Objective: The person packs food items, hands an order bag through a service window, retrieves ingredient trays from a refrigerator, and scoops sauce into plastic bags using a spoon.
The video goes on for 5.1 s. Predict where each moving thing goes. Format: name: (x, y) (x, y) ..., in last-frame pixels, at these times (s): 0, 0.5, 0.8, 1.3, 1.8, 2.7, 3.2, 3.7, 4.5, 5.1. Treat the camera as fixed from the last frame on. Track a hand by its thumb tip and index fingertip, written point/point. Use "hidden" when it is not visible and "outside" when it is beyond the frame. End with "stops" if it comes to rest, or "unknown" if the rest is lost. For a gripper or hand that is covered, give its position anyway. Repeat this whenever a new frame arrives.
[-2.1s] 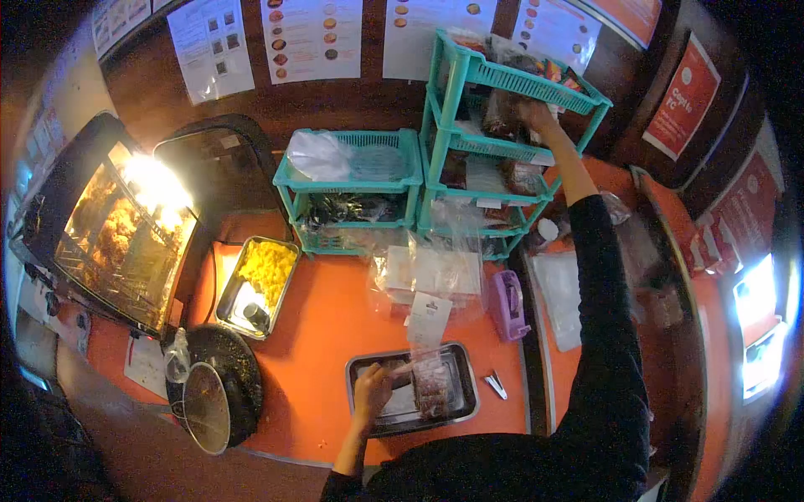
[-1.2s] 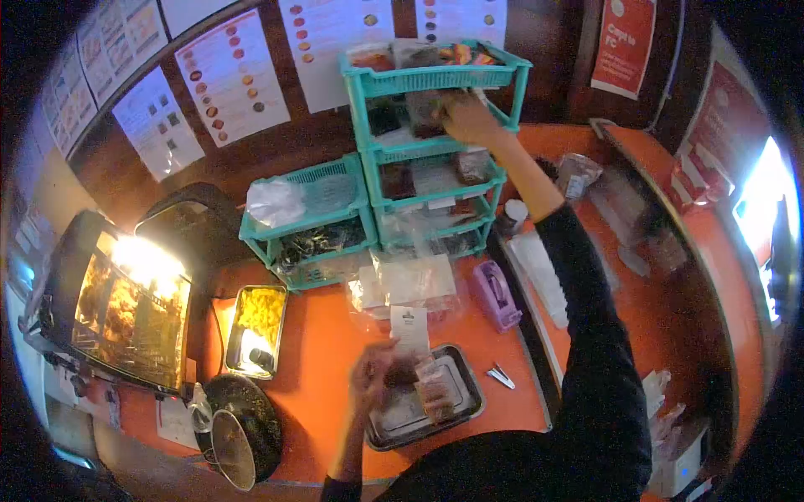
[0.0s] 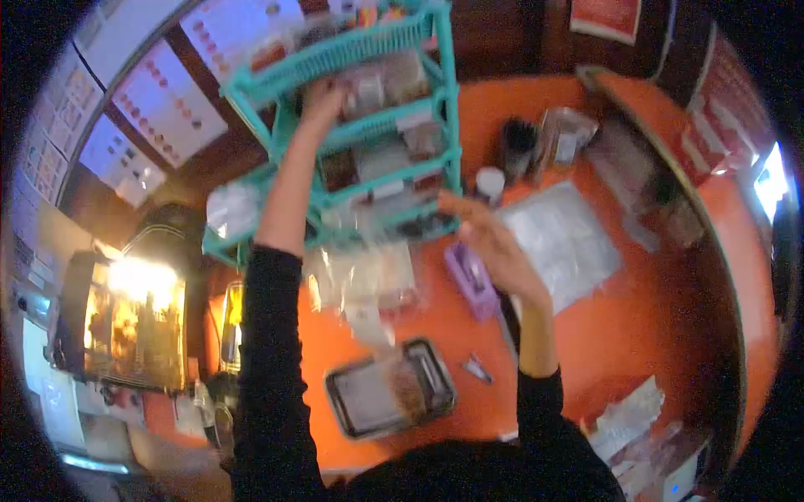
small stack of brown sauce packets: (404, 388) (404, 388) (403, 393) (402, 402) (404, 402) (404, 105) (396, 71) (403, 75) hidden hidden
left hand: (351, 82)/(345, 74) (378, 346)/(374, 338) (401, 416)/(391, 404) (394, 413)/(393, 411) (398, 418)/(396, 418) (381, 99)/(396, 100) (388, 111)/(395, 110) (376, 142)/(383, 144) (330, 392)/(339, 389) (391, 393)/(382, 385)
right hand: (464, 229)/(449, 203) (417, 396)/(410, 374) (414, 401)/(405, 377) (416, 409)/(411, 400) (415, 416)/(409, 409) (386, 88)/(398, 80) (385, 90)/(378, 61) (383, 59)/(383, 47) (412, 106)/(409, 97) (410, 384)/(403, 364)

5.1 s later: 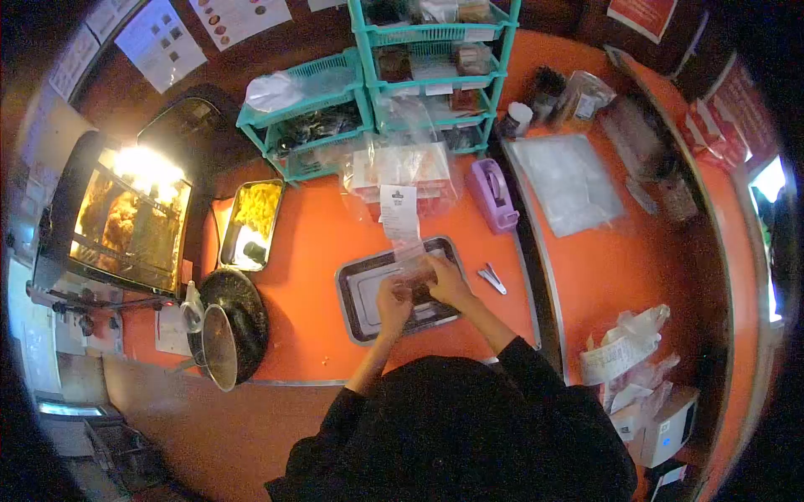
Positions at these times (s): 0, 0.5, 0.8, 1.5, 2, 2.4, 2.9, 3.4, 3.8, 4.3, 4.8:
small stack of brown sauce packets: (418, 284) (418, 285) (422, 285) (480, 12) (485, 18) (475, 10) (476, 18) (476, 5) hidden hidden hidden
left hand: (409, 290)/(401, 280) (412, 284)/(408, 278) (413, 283)/(413, 280) (493, 21)/(480, 19) (490, 18)/(484, 17) (476, 11)/(477, 15) (474, 12)/(476, 17) (468, 12)/(461, 8) (474, 30)/(467, 19) (462, 41)/(452, 22) (558, 137)/(557, 119)
right hand: (431, 278)/(428, 256) (430, 279)/(429, 272) (434, 285)/(426, 273) (486, 1)/outside (465, 9)/(471, 2) (463, 1)/outside outside outside (474, 1)/(482, 0) (489, 12)/(494, 12) (592, 289)/(584, 275)

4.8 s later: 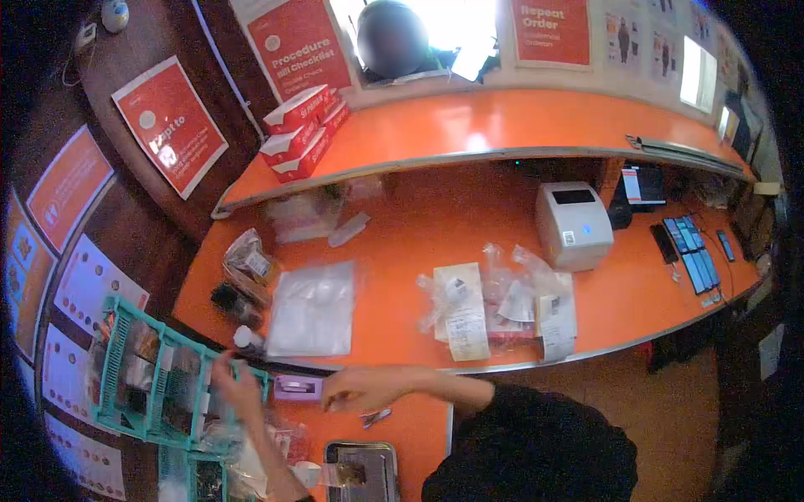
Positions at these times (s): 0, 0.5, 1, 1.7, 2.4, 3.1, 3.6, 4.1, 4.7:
left hand: (241, 362)/(228, 354) (424, 344)/(424, 337) (432, 343)/(425, 330) (427, 346)/(424, 331) (415, 330)/(415, 325) (463, 280)/(451, 278) (465, 280)/(468, 277) (473, 281)/(473, 278) (474, 282)/(476, 280)
right hand: (336, 412)/(329, 410) (588, 284)/(585, 283) (596, 315)/(599, 317) (594, 263)/(590, 266) (576, 270)/(571, 268) (572, 291)/(564, 279) (569, 295)/(558, 283) (568, 301)/(560, 288) (568, 303)/(561, 289)

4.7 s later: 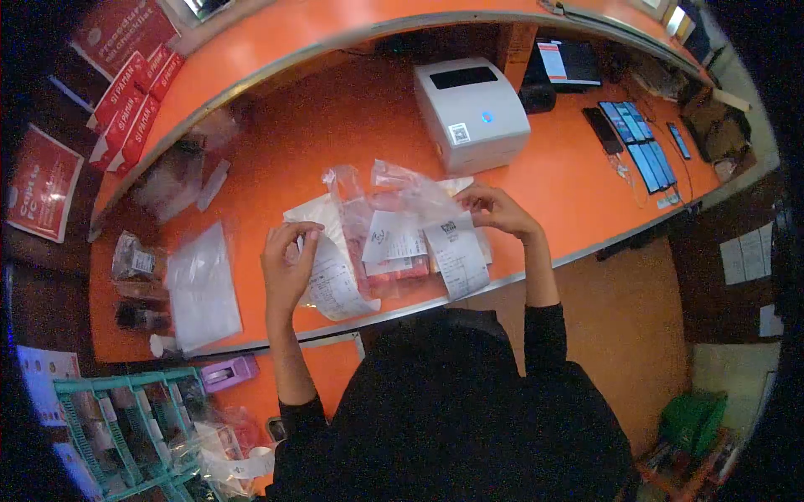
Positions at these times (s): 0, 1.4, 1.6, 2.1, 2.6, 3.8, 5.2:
order bag with cream box and receipt: (455, 238) outside outside (243, 18) (256, 16) stops
small stack of brown sauce packets: (296, 445) (296, 445) (296, 445) (296, 445) (296, 445) (291, 451) (92, 407)
left hand: (314, 234)/(316, 230) (311, 316)/(301, 313) (308, 318)/(298, 314) (298, 334)/(292, 327) (304, 457)/(297, 466) (292, 461)/(288, 464) (133, 446)/(121, 443)
right hand: (470, 224)/(458, 205) outside outside outside (267, 450)/(260, 447) (277, 459)/(268, 454) (94, 413)/(88, 407)

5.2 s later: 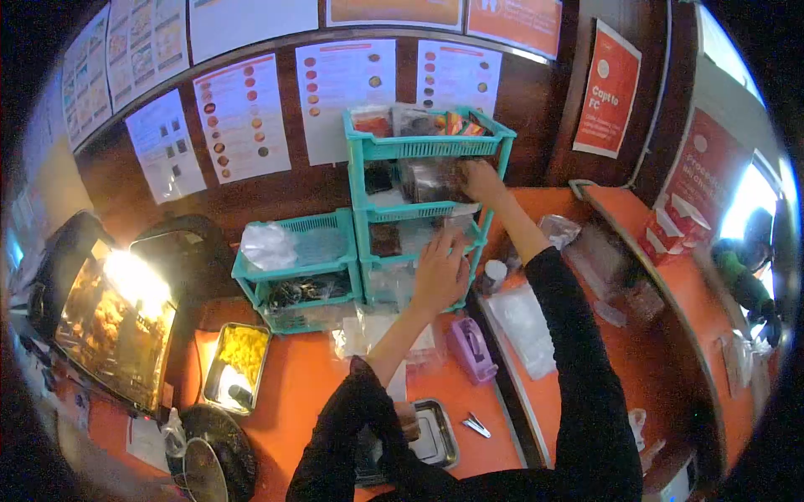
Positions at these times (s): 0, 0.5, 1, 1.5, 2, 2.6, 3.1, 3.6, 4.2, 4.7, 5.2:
small stack of reddish-brown sauce packets: (406, 420) (406, 420) (406, 420) (406, 420) (406, 431) (405, 430) (445, 260) (435, 186) (435, 187) (432, 183) (460, 186)
left hand: (464, 260)/(467, 240) (482, 217)/(476, 196) (488, 205)/(474, 192) (375, 354)/(377, 353) (405, 442)/(405, 438) (400, 438)/(401, 435) (436, 314)/(435, 291) (455, 220)/(453, 218) (449, 228)/(443, 224) (447, 228)/(443, 222) (469, 192)/(459, 190)
right hand: (460, 181)/(463, 170) (453, 171)/(455, 155) (455, 169)/(455, 157) (438, 395)/(432, 389) (412, 421)/(411, 413) (410, 423)/(411, 418) (469, 252)/(452, 236) (441, 174)/(432, 167) (433, 182)/(428, 166) (425, 183)/(422, 159) (476, 193)/(476, 185)

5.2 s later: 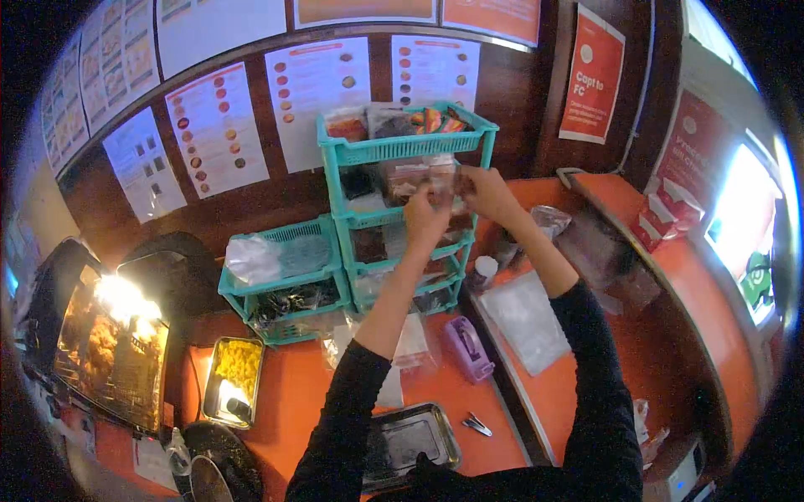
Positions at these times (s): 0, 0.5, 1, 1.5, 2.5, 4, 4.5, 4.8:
rectangular metal tray: (402, 447) (402, 447) (402, 447) (402, 447) (388, 477) hidden hidden hidden
left hand: (451, 192)/(441, 190) (451, 207)/(443, 201) (469, 228)/(467, 203) (468, 210)/(454, 194) outside/(340, 497) unknown
right hand: (459, 192)/(459, 184) (449, 182)/(456, 172) (434, 171)/(435, 159) (433, 168)/(433, 156) (443, 453)/(441, 441) unknown

